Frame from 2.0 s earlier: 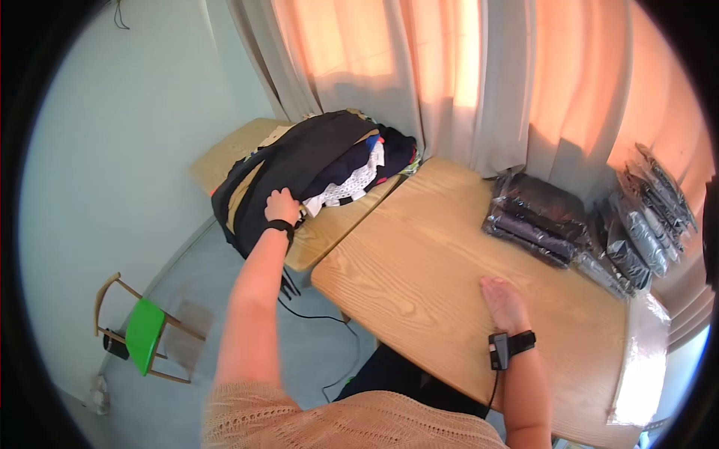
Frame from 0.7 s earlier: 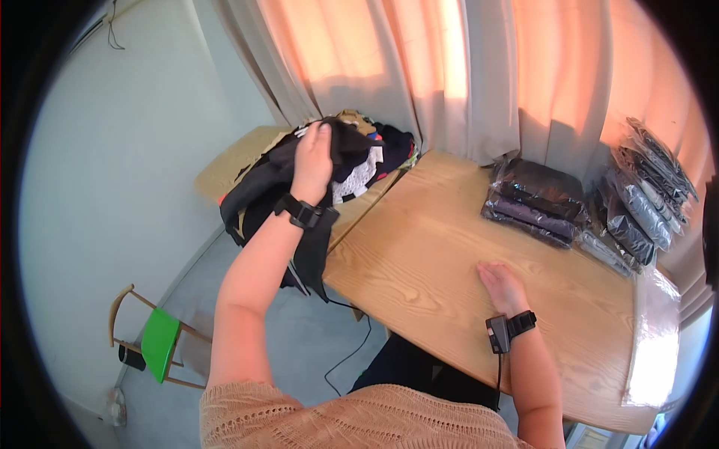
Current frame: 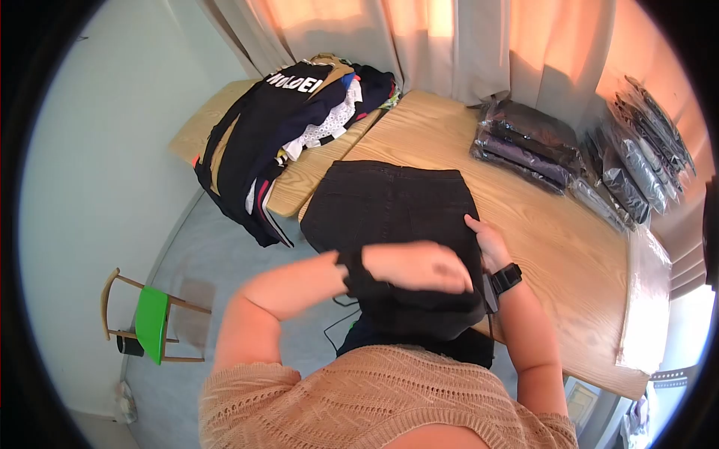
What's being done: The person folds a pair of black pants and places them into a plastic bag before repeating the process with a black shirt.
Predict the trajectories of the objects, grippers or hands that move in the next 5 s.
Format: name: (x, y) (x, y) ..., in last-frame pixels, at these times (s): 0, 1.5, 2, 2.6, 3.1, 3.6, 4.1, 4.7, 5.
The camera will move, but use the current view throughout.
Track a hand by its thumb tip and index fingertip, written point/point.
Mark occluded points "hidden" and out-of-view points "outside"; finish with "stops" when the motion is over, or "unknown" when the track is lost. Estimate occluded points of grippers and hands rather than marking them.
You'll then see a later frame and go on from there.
black pants: (388, 219) (141, 238) (203, 273) (174, 364) (244, 271) (226, 238) (247, 228) (243, 221) (249, 245)
left hand: (459, 289)/(466, 288) (45, 251)/(41, 238) (116, 250)/(118, 232) (123, 331)/(133, 335) (189, 218)/(193, 209) (180, 233)/(175, 227) (262, 251)/(250, 237) (263, 257)/(258, 232) (208, 242)/(185, 218)
right hand: (467, 215)/(456, 215) (181, 146)/(176, 138) (274, 197)/(272, 185) (278, 316)/(275, 328) (271, 205)/(263, 198) (259, 200)/(255, 196) (267, 236)/(257, 234) (257, 234)/(251, 226) (261, 199)/(253, 194)

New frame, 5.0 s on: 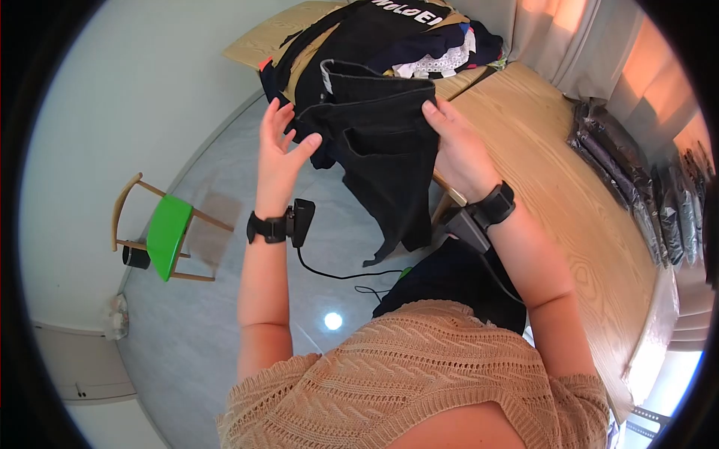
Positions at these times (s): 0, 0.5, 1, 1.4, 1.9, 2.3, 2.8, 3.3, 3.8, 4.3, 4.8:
black pants: (384, 152) (389, 136) (320, 94) (260, 93) (453, 110) (501, 166) (496, 221) (513, 225) (515, 226) (511, 220) (525, 226)
left hand: (316, 136)/(285, 101) (358, 117)/(356, 92) (205, 46)/outside unknown
right hand: (426, 103)/(407, 96) (469, 71)/(450, 55) (402, 203)/(408, 174) (414, 227)/(411, 218) (636, 289)/(635, 282) (618, 282)/(623, 274) (622, 334)/(627, 331) (624, 316)/(625, 316) (632, 310)/(632, 316) (624, 309)/(626, 316) (647, 330)/(643, 335)

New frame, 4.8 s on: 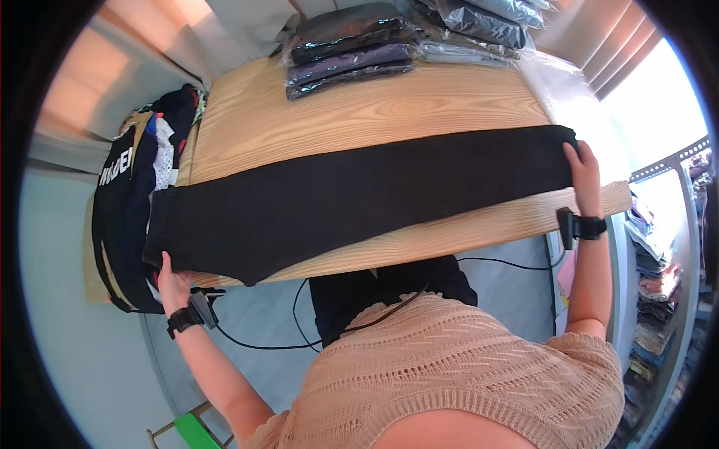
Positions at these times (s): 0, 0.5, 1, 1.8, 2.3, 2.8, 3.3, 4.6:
black pants: (348, 196) (369, 200) (378, 200) (347, 206) (367, 198) (391, 193) (361, 188) (319, 196)
left hand: (164, 252)/(175, 252) (185, 186)/(187, 176) (219, 180)/(216, 181) (232, 187)/(232, 175) (232, 179)/(227, 176) (263, 268)/(260, 236) (314, 283)/(305, 237) (256, 238)/(252, 237)
right hand: (564, 145)/(565, 151) (557, 160)/(557, 166) (562, 155)/(559, 155) (565, 156)/(559, 157) (558, 156)/(558, 155) (559, 164)/(560, 166) (571, 139)/(583, 131) (364, 213)/(358, 205)

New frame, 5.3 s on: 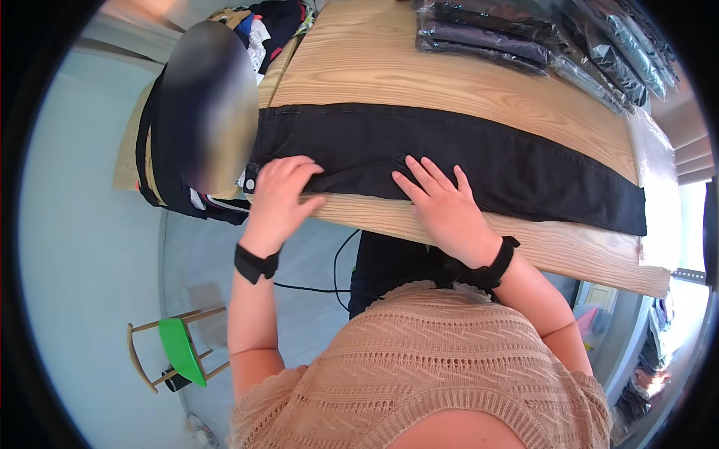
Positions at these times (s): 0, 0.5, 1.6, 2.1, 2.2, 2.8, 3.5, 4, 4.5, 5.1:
black pants: (433, 152) (419, 148) (553, 164) (553, 164) (537, 152) (491, 149) (488, 148) (491, 169) (475, 164) (447, 164)
left hand: (319, 196)/(318, 172) (249, 171)/(260, 160) (407, 221)/(413, 184) (362, 208)/(364, 175) (353, 206)/(356, 174) unknown
right hand: (424, 204)/(402, 175) (422, 204)/(398, 178) (581, 214)/(591, 192) (634, 209)/(628, 210) (630, 198)/(627, 204) (617, 178)/(621, 186) (598, 169)/(589, 159) (612, 205)/(604, 192) (584, 197)/(595, 172) (554, 216)/(551, 174)

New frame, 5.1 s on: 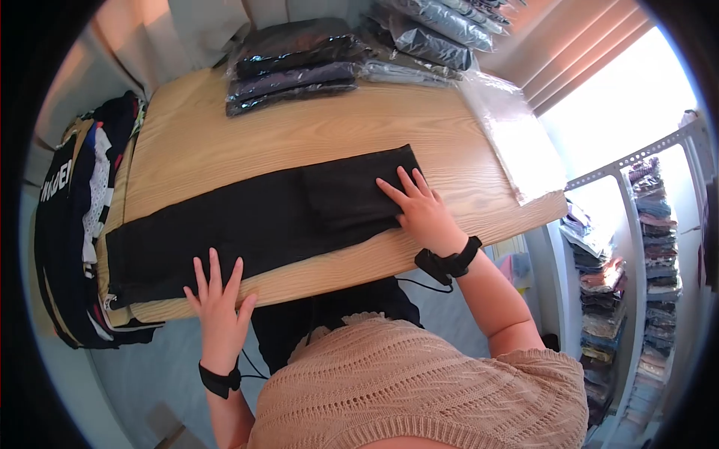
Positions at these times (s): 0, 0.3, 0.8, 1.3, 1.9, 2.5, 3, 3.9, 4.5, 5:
black pants: (275, 221) (269, 223) (272, 222) (263, 227) (273, 223) (272, 223) (284, 211) (213, 238) (206, 236) (221, 223)
right hand: (404, 215)/(382, 180) (404, 220)/(392, 182) (399, 153)/(398, 152) (404, 161)/(408, 161) (411, 166)/(410, 154) (453, 192)/(449, 186) (406, 182)/(395, 185) (288, 258)/(255, 222) (278, 249)/(255, 220) unknown

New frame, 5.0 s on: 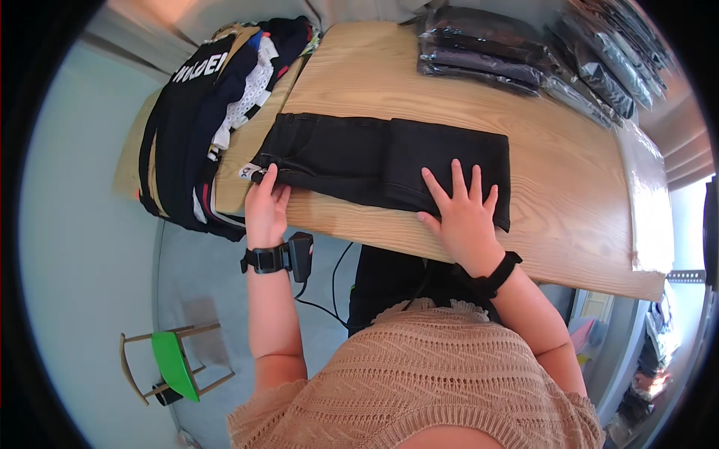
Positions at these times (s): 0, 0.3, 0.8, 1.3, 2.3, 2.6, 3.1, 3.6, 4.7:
black pants: (384, 163) (405, 155) (452, 168) (464, 172) stops
clear plastic bag: (645, 196) (645, 196) (645, 196) (645, 196) (653, 197) (654, 198) (649, 207) (539, 178) (415, 189)
left hand: (267, 167)/(271, 165) (312, 116)/(302, 103) (422, 214)/(447, 169) (428, 226)/(458, 188) (454, 249)/(478, 202) (460, 249)/(485, 202) (467, 252)/(486, 201) (463, 197)/(469, 168) (316, 187)/(313, 159)

